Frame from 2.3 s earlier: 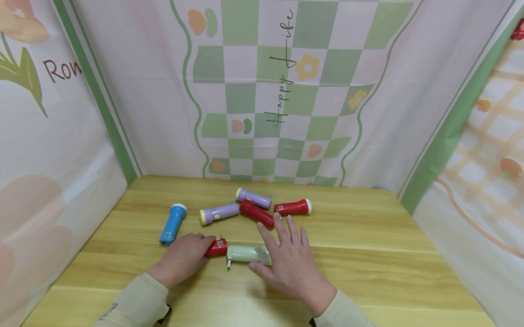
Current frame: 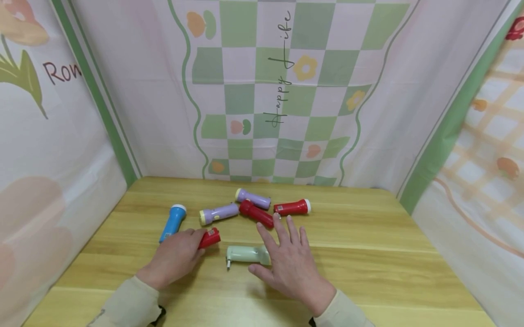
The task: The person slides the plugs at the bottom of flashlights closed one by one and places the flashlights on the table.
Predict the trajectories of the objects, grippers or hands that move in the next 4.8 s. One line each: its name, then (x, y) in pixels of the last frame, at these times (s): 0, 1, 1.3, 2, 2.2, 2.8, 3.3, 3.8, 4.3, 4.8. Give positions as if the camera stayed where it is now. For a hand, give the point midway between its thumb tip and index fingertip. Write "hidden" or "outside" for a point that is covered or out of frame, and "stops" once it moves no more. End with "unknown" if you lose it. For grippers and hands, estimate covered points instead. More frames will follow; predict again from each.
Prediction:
red flashlight with white rim: (201, 243) (205, 236) (206, 236) (212, 240) (213, 240) (220, 240) (224, 241) (229, 244) (233, 247) (236, 248)
left hand: (216, 241) (223, 229) (224, 230) (234, 237) (237, 238) (242, 237) (244, 237) (249, 240) (251, 238) (255, 241)

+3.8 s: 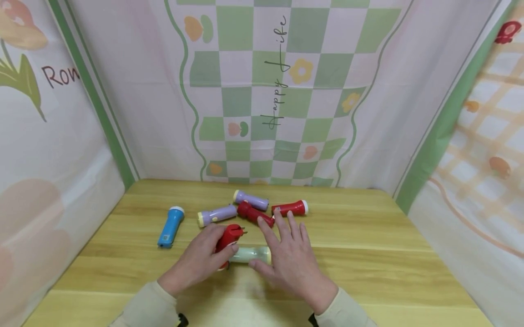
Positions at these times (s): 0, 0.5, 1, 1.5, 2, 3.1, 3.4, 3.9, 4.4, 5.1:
red flashlight with white rim: (227, 245) (230, 247) (234, 249) (237, 251) (241, 254) (244, 256) stops
left hand: (246, 241) (249, 239) (253, 242) (256, 244) (261, 249) (264, 251) stops
right hand: (266, 239) (265, 238) (266, 237) (264, 236) (264, 235) (260, 239) (260, 240) (260, 242) (258, 247) (258, 250)

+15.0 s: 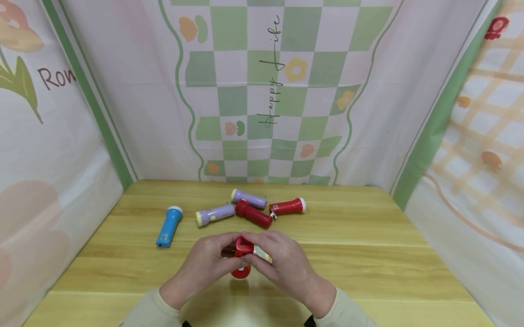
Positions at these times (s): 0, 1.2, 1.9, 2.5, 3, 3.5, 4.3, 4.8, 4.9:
red flashlight with white rim: (242, 257) (243, 253) (243, 250) (244, 249) (244, 247) (244, 245) (241, 242) (241, 239) (240, 238)
left hand: (260, 249) (262, 250) (258, 248) (257, 248) (259, 248) (254, 241) (254, 234) (251, 232) (250, 231)

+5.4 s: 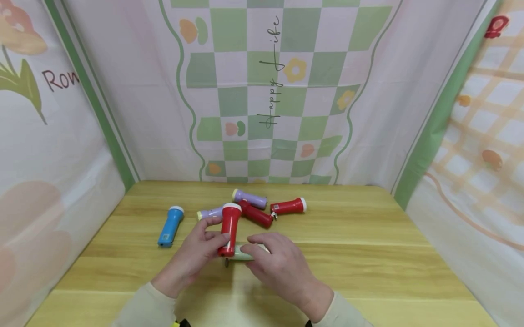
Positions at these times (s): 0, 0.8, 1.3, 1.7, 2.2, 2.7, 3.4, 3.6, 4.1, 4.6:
red flashlight with white rim: (229, 231) (201, 222) (190, 222) (190, 224) (187, 226) stops
left hand: (237, 226) (210, 219) (199, 219) (198, 222) (199, 229) (200, 232) (201, 231) (201, 232) (199, 232) (203, 238)

